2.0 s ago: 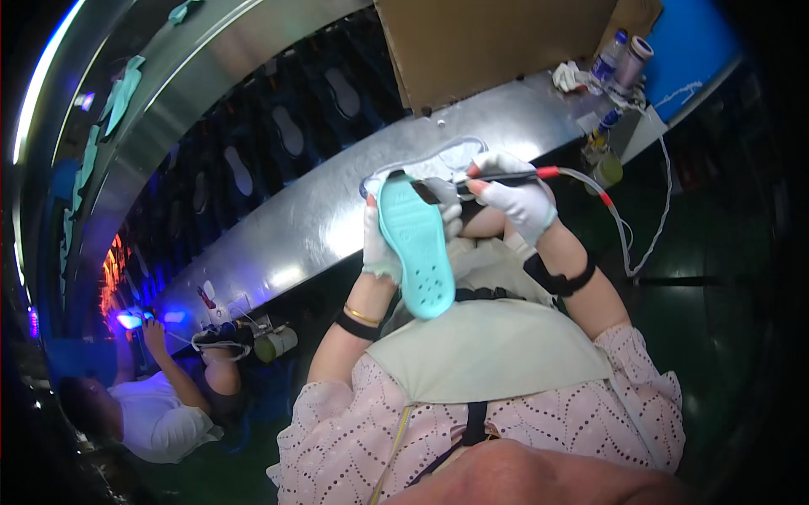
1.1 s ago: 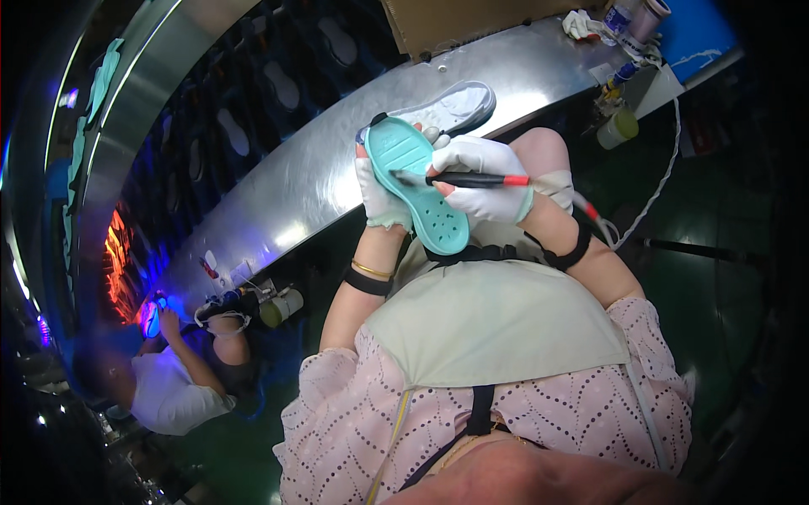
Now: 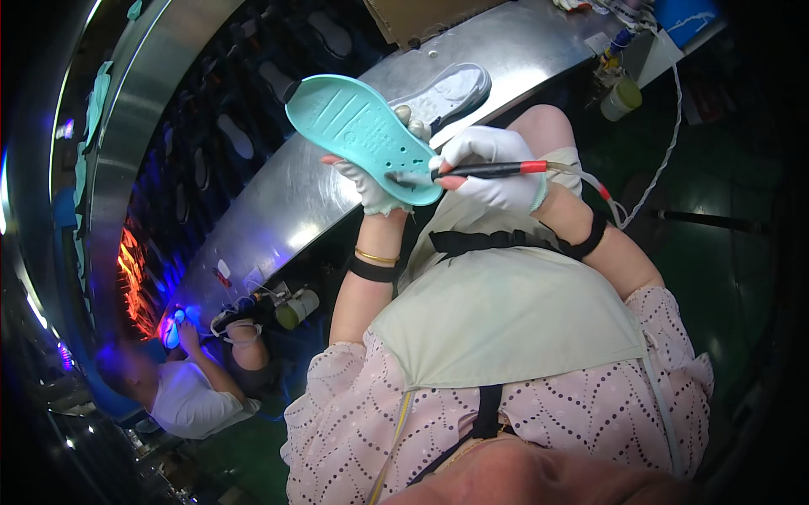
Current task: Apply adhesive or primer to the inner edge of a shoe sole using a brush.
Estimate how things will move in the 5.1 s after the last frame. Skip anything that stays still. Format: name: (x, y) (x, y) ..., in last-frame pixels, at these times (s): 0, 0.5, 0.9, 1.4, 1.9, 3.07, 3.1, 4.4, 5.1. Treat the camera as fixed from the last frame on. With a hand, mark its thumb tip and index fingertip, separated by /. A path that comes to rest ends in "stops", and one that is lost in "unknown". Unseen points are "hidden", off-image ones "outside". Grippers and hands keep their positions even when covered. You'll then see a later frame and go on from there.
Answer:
black and red glue brush with hose: (478, 170) (463, 181) (458, 171) (480, 117) (486, 90) (462, 172) (463, 176) (470, 136) (453, 149)
turquoise shoe sole: (364, 136) (400, 131) (412, 130) (359, 94) (426, 156) (394, 136) (394, 135) (397, 98) (435, 114)
left hand: (312, 168)/(385, 109) (341, 136)/(419, 106) (377, 110)/(419, 108) (304, 103)/(357, 73) (383, 130)/(431, 109) (331, 126)/(390, 103) (330, 124)/(389, 103) (345, 112)/(404, 82) (388, 95)/(416, 102)
right hand: (445, 184)/(447, 170) (450, 203)/(443, 186) (445, 192)/(443, 181) (459, 140)/(456, 127) (453, 92)/(455, 88) (443, 178)/(441, 167) (441, 183)/(439, 173) (438, 150)/(440, 146) (443, 174)/(429, 161)

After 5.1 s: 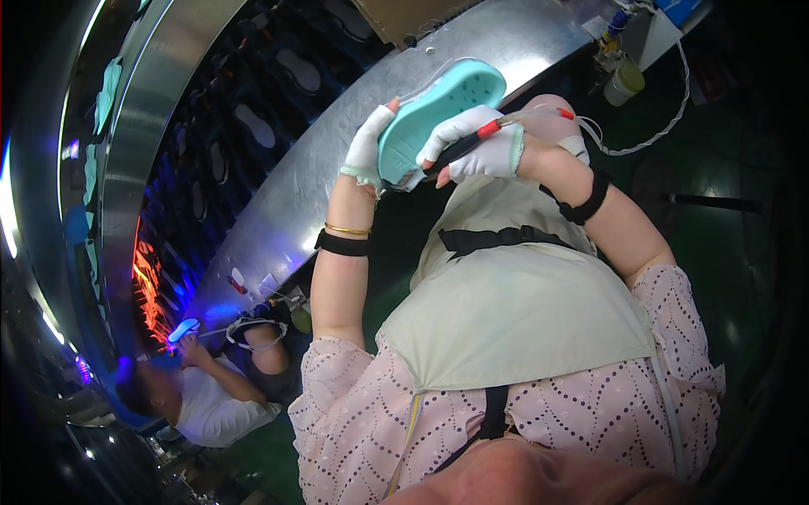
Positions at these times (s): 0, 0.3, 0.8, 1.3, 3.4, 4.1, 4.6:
black and red glue brush with hose: (453, 151) (459, 132) (452, 134) (438, 144) (483, 93) (472, 85) (468, 98)
turquoise shoe sole: (434, 114) (429, 123) (384, 96) (382, 113) outside outside hidden
turquoise shoe sole: hidden hidden hidden hidden (107, 91) (90, 141) (396, 209)
left hand: (383, 98)/(414, 103) (400, 98)/(423, 105) (336, 111)/(392, 87) (347, 143)/(378, 107) (135, 37)/(136, 28) (73, 186)/(72, 174) (328, 170)/(380, 141)
right hand: (443, 178)/(429, 165) (451, 160)/(441, 146) (426, 153)/(425, 146) (410, 160)/(413, 151) (468, 104)/(466, 88) (464, 95)/(458, 82) (465, 104)/(457, 92)

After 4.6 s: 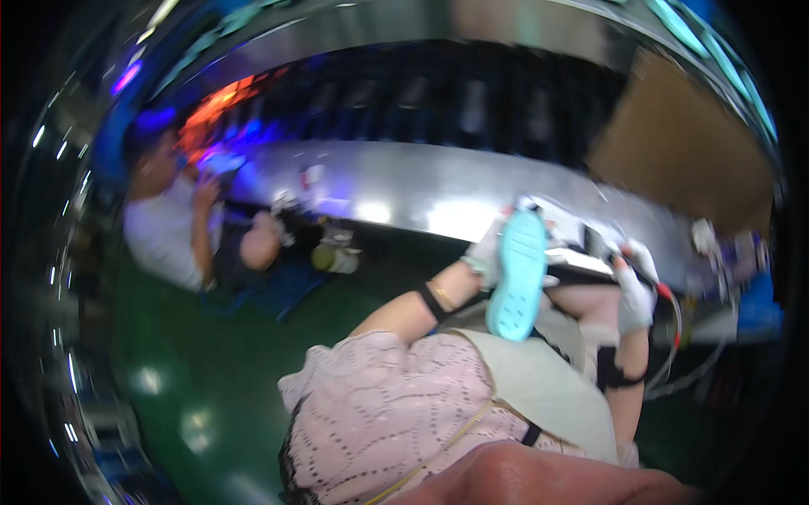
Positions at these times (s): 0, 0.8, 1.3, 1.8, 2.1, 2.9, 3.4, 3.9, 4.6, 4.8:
black and red glue brush with hose: (626, 261) (594, 259) (574, 280) (582, 277) (573, 295) (592, 272) (581, 284) (572, 277) (612, 257) (613, 253)
turquoise shoe sole: (520, 273) (544, 265) (528, 262) (532, 240) (531, 219) (530, 203) (559, 227) (552, 226) (536, 199) (553, 236)
left hand: (514, 200)/(561, 225) (523, 204)/(563, 220) (509, 200)/(554, 218) (508, 219)/(554, 235) (497, 206)/(555, 211) (491, 184)/(555, 194) (545, 195)/(576, 213) (565, 192)/(570, 219) (510, 158)/(550, 180) (540, 219)/(569, 225)
right hand: (621, 263)/(624, 252) (572, 245)/(579, 229) (556, 273)/(557, 265) (567, 274)/(568, 268) (555, 289)/(561, 280) (566, 267)/(570, 261) (556, 292)/(562, 280) (553, 283)/(559, 278) (597, 260)/(603, 244) (596, 244)/(598, 236)

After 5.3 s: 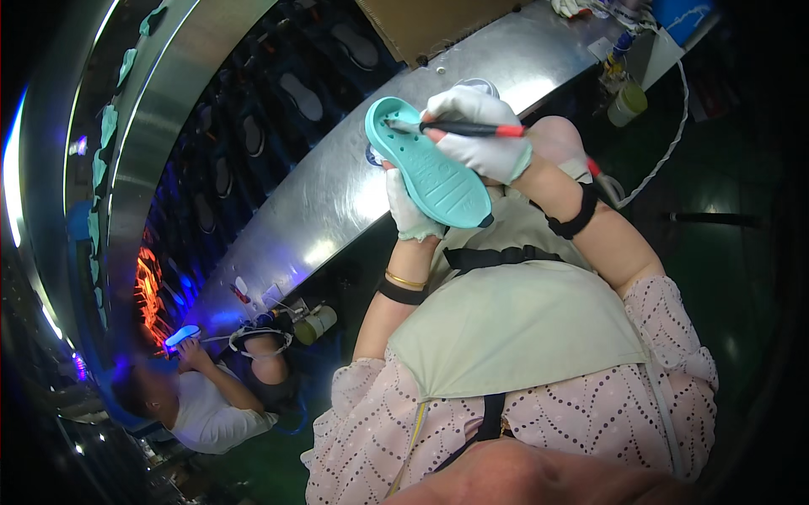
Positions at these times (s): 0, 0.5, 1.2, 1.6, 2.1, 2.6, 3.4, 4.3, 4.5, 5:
black and red glue brush with hose: (458, 128) (451, 183) (466, 168) (465, 178) (461, 178) (448, 181) (456, 158) (478, 68) (435, 147) (444, 135)
turquoise shoe sole: (427, 165) (393, 154) (380, 148) (389, 124) (391, 118) (415, 124) (408, 156) (407, 159) (388, 151) (366, 151)
left hand: (382, 160)/(422, 136) (362, 162)/(401, 129) (330, 152)/(379, 119) (347, 155)/(388, 114) (336, 141)/(395, 108) (355, 129)/(402, 120) (384, 133)/(401, 127) (356, 167)/(418, 148) (340, 168)/(395, 141) (318, 180)/(366, 146)
right hand: (435, 141)/(428, 123) (439, 188)/(423, 167) (440, 184)/(438, 176) (439, 190)/(438, 182) (433, 193)/(434, 185) (431, 208)/(424, 185) (458, 185)/(443, 171) (449, 68)/(454, 68) (422, 156)/(420, 145) (435, 144)/(429, 133)

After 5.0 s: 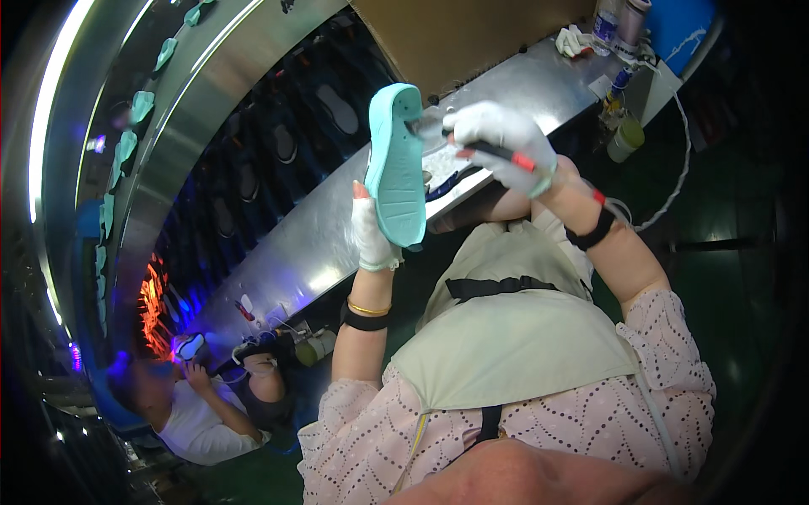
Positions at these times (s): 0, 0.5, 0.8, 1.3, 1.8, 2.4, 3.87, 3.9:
black and red glue brush with hose: (474, 144) (518, 146) (510, 146) (478, 185) (502, 165) (472, 174) (476, 247) (478, 251)
turquoise shoe sole: (397, 164) (240, 7) (227, 7) (227, 7) hidden hidden hidden hidden
turquoise shoe sole: hidden hidden (118, 156) (134, 123) (258, 276) (432, 248) (396, 210) (392, 210)
left hand: (351, 183)/(398, 157) (191, 20)/outside (182, 41)/(181, 41) (146, 135)/(138, 135) (153, 199)/(181, 216) (371, 213)/(430, 183) (355, 229)/(415, 187) (351, 230)/(409, 184)
right hand: (466, 153)/(462, 141) (498, 158)/(502, 138) (494, 153)/(493, 141) (465, 192)/(460, 183) (489, 171)/(487, 156) (446, 183)/(446, 172) (456, 256)/(454, 244) (453, 264)/(450, 252)

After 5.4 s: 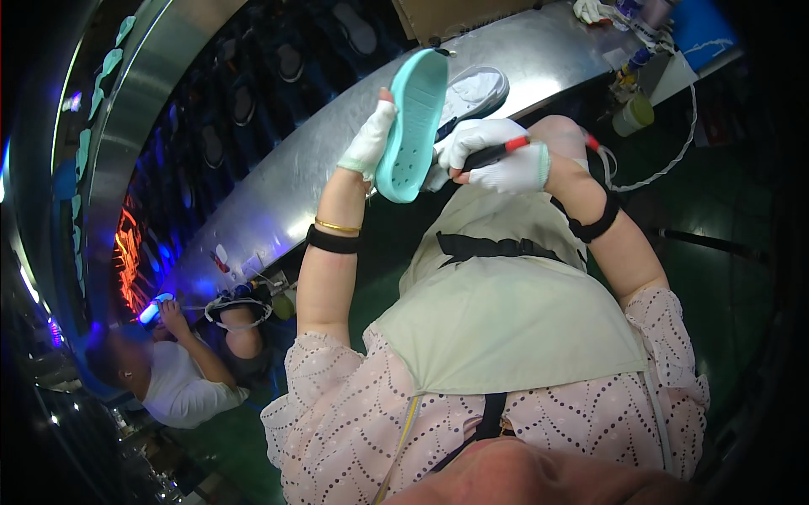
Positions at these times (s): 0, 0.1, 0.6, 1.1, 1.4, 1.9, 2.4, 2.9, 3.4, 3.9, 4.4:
black and red glue brush with hose: (480, 158) (495, 136) (491, 107) (463, 143) (457, 167) (469, 148) (472, 147) (459, 170) (469, 171) (462, 154) (453, 137)
turquoise shoe sole: (412, 126) (387, 106) (428, 166) (430, 161) (405, 146) (384, 144) (378, 110) (386, 106) (402, 108) (423, 136) (391, 110)
left hand: (384, 92)/(428, 106) (340, 98)/(384, 82) (378, 137)/(432, 119) (369, 139)/(417, 116) (344, 140)/(402, 108) (318, 142)/(371, 106) (338, 134)/(379, 93) (334, 127)/(380, 94) (348, 108)/(413, 98) (394, 104)/(430, 114) (342, 114)/(399, 103)
right hand: (465, 181)/(462, 173) (470, 164)/(469, 152) (466, 110)/(466, 100) (440, 148)/(440, 133) (440, 174)/(436, 158) (439, 162)/(437, 157) (436, 160)/(440, 150) (431, 187)/(431, 176) (435, 194)/(433, 183) (448, 184)/(436, 169) (428, 171)/(424, 151)

